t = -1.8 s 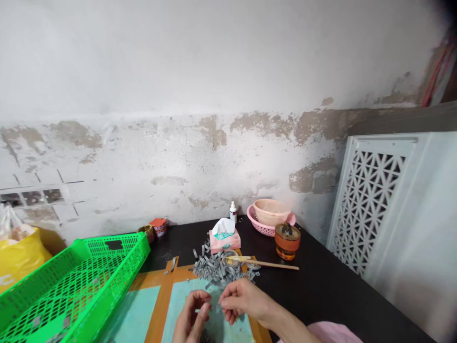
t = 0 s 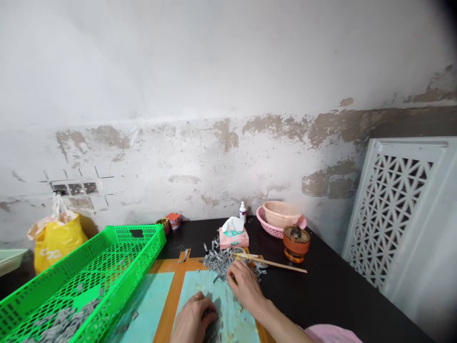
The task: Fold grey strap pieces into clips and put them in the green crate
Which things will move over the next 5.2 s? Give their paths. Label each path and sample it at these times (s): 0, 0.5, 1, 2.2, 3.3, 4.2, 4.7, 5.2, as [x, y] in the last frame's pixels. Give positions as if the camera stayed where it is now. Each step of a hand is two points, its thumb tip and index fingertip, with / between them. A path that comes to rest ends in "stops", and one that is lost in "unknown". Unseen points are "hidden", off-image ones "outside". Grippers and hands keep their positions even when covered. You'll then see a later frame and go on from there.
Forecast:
grey strap piece: hidden [227, 279] [224, 287] [221, 298] [219, 279] [221, 292] [222, 295] [221, 299]
left hand: [211, 317]/[218, 318] [212, 321]/[212, 319] [214, 289]/[211, 279] [220, 299]/[218, 293] [217, 292]/[214, 288] [220, 294]/[217, 291] [220, 296]/[218, 292] [221, 297]/[220, 295]
right hand: [232, 275]/[229, 279] [227, 274]/[233, 279] [223, 287]/[227, 287] [221, 301]/[224, 294] [227, 284]/[225, 276] [224, 294]/[224, 290] [224, 296]/[225, 293] [222, 299]/[223, 297]

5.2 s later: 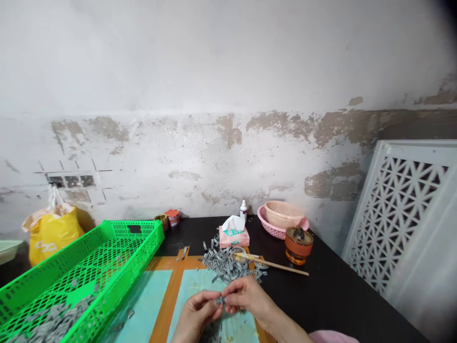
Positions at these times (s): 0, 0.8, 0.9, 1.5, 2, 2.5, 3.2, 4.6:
grey strap piece: [221, 300] [227, 302] [227, 305] [225, 309] [227, 310] [224, 306] [223, 311] [217, 293]
left hand: [221, 299]/[219, 297] [221, 302]/[220, 299] [222, 302]/[221, 301] [225, 309]/[223, 306] [228, 308]/[226, 308] [223, 303]/[223, 302] [226, 306]/[221, 307] [216, 295]/[214, 302]
right hand: [222, 301]/[222, 298] [228, 302]/[223, 300] [229, 302]/[224, 302] [230, 315]/[228, 311] [228, 315]/[229, 307] [225, 311]/[225, 303] [224, 316]/[219, 308] [219, 301]/[221, 293]

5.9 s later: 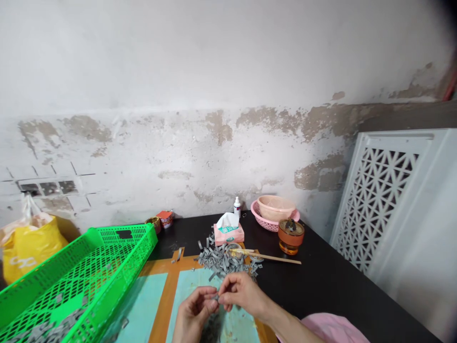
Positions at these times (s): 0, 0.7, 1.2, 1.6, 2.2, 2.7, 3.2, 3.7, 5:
left hand: [219, 299]/[217, 293] [218, 297]/[215, 298] [219, 297]/[215, 302] [219, 300]/[220, 296] [219, 304]/[220, 300] [219, 304]/[220, 300] [216, 299]/[214, 303] [219, 304]/[218, 312] [212, 294]/[211, 306]
right hand: [216, 302]/[220, 297] [216, 300]/[219, 293] [215, 301]/[221, 292] [217, 299]/[222, 286] [218, 304]/[221, 289] [219, 306]/[221, 292] [219, 301]/[225, 290] [220, 310]/[222, 297] [214, 301]/[215, 294]

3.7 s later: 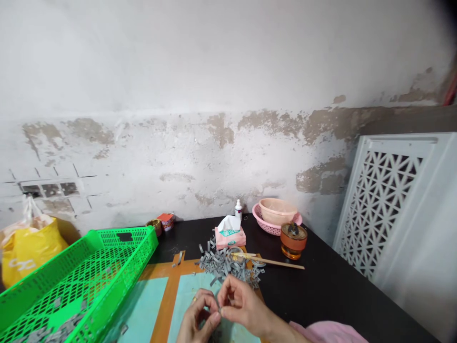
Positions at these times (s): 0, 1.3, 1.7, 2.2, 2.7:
grey strap piece: [218, 308] [214, 301] [216, 300] [217, 298] hidden
left hand: [221, 310]/[220, 318] [214, 300]/[213, 312] [215, 300]/[215, 312] [218, 301]/[215, 308] [101, 312]/[103, 302]
right hand: [223, 316]/[225, 303] [216, 307]/[217, 299] [217, 306]/[220, 297] [219, 304]/[219, 293] [211, 278]/[209, 282]

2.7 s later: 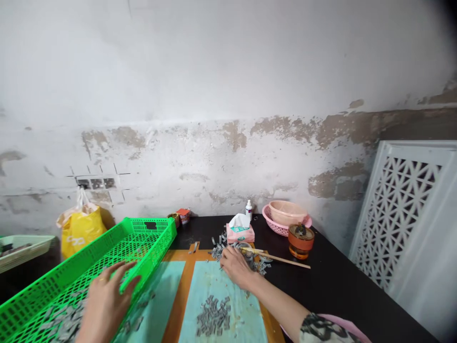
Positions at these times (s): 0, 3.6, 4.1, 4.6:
left hand: [141, 273]/[142, 267] [219, 258]/[217, 262] [220, 260]/[220, 260] [223, 266]/[223, 265]

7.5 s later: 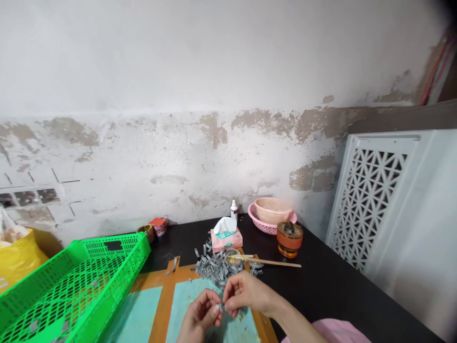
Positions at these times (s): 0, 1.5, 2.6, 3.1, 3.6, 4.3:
right hand: [224, 312]/[224, 305] [218, 314]/[219, 313] [220, 304]/[217, 298] [220, 312]/[218, 309] [221, 315]/[222, 300] [219, 311]/[221, 291]

